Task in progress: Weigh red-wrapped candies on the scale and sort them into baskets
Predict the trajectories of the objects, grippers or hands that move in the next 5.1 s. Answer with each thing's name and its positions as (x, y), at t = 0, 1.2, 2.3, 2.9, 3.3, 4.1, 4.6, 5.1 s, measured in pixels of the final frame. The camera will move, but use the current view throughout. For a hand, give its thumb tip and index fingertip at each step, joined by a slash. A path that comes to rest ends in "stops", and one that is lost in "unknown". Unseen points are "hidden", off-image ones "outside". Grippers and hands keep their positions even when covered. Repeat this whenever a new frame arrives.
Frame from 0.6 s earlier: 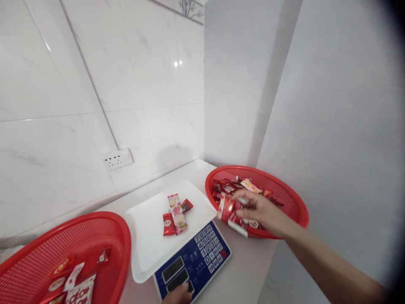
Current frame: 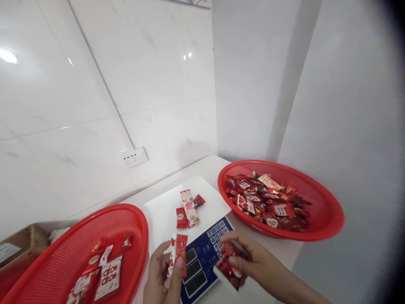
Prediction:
dark red packet with white edge: (232, 266) (201, 262) hidden hidden (207, 263) (195, 197) (191, 211) (191, 211)
small dark red candy: (199, 201) (197, 202) (201, 193) (203, 196) (204, 208) stops
right hand: (227, 260)/(219, 242) (197, 198)/(194, 194) (205, 197)/(208, 193) (205, 199)/(208, 195) (200, 225)/(196, 221) (199, 200)/(195, 195) (219, 228)/(213, 216) (243, 259)/(235, 252)

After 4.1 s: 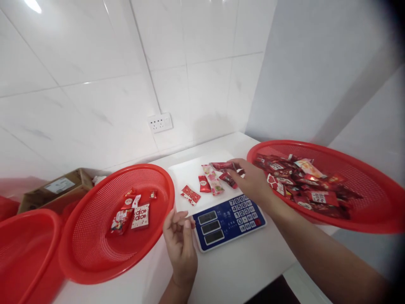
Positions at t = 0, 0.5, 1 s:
dark red packet with white edge: (223, 166) (216, 178) (216, 178)
left hand: (186, 222)/(175, 211) (184, 220)/(176, 208) (194, 202)/(195, 188)
right hand: (230, 169)/(225, 164) (249, 197)/(242, 186) (270, 227)/(259, 220)

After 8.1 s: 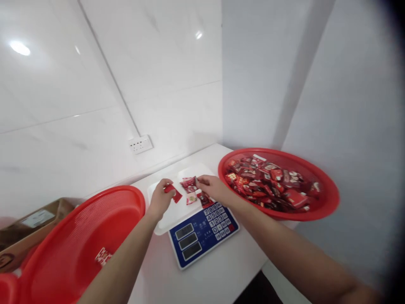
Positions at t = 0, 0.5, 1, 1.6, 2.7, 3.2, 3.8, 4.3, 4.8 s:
dark red packet with white edge: (189, 184) (182, 198) (156, 220) (124, 248) stops
long pink and white candy packet: (190, 194) (190, 194) (190, 194) (188, 186) hidden (117, 218) stops
small red packet with round logo: (173, 193) (186, 208) (146, 223) (101, 239) stops
small dark red candy: (205, 199) (203, 198) (202, 196) (195, 187) hidden (122, 218) stops
square crimson candy packet: hidden hidden hidden hidden hidden (235, 178) (179, 199) stops
left hand: (177, 188)/(175, 184) (177, 182)/(186, 189) (143, 207)/(142, 202) (190, 190)/(190, 184) unknown
right hand: (196, 184)/(192, 185) (186, 192)/(183, 192) (203, 202)/(196, 192) (199, 190)/(191, 184) (230, 182)/(224, 172) (236, 175)/(231, 163) (224, 188)/(216, 174) (243, 188)/(232, 177) (252, 169)/(243, 165)

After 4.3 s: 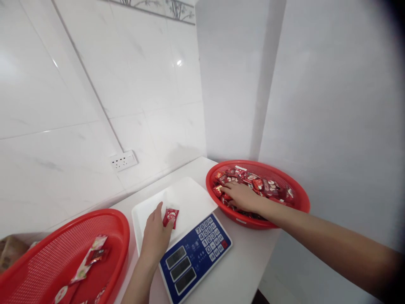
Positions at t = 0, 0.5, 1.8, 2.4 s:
orange-red candy: hidden (236, 179) (180, 202) (180, 202)
left hand: (171, 217)/(162, 202) (166, 219)/(161, 208) (155, 223)/(154, 210) (154, 223)/(150, 211)
right hand: (231, 200)/(219, 190) (237, 181)/(228, 178) (189, 222)/(181, 219) (229, 201)/(218, 188)

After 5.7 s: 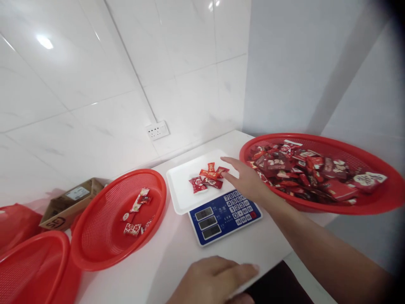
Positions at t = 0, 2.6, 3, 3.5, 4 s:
red plastic basket: (32, 272) (32, 272) (32, 272) outside hidden
left hand: (243, 297)/(251, 265) (223, 181)/(220, 166) (175, 172)/(171, 162) (91, 234)/(78, 226) (83, 256)/(77, 252)
right hand: (224, 171)/(219, 159) (233, 247)/(230, 253) (235, 248)/(231, 254) (233, 249)/(234, 258) (234, 252)/(235, 258)

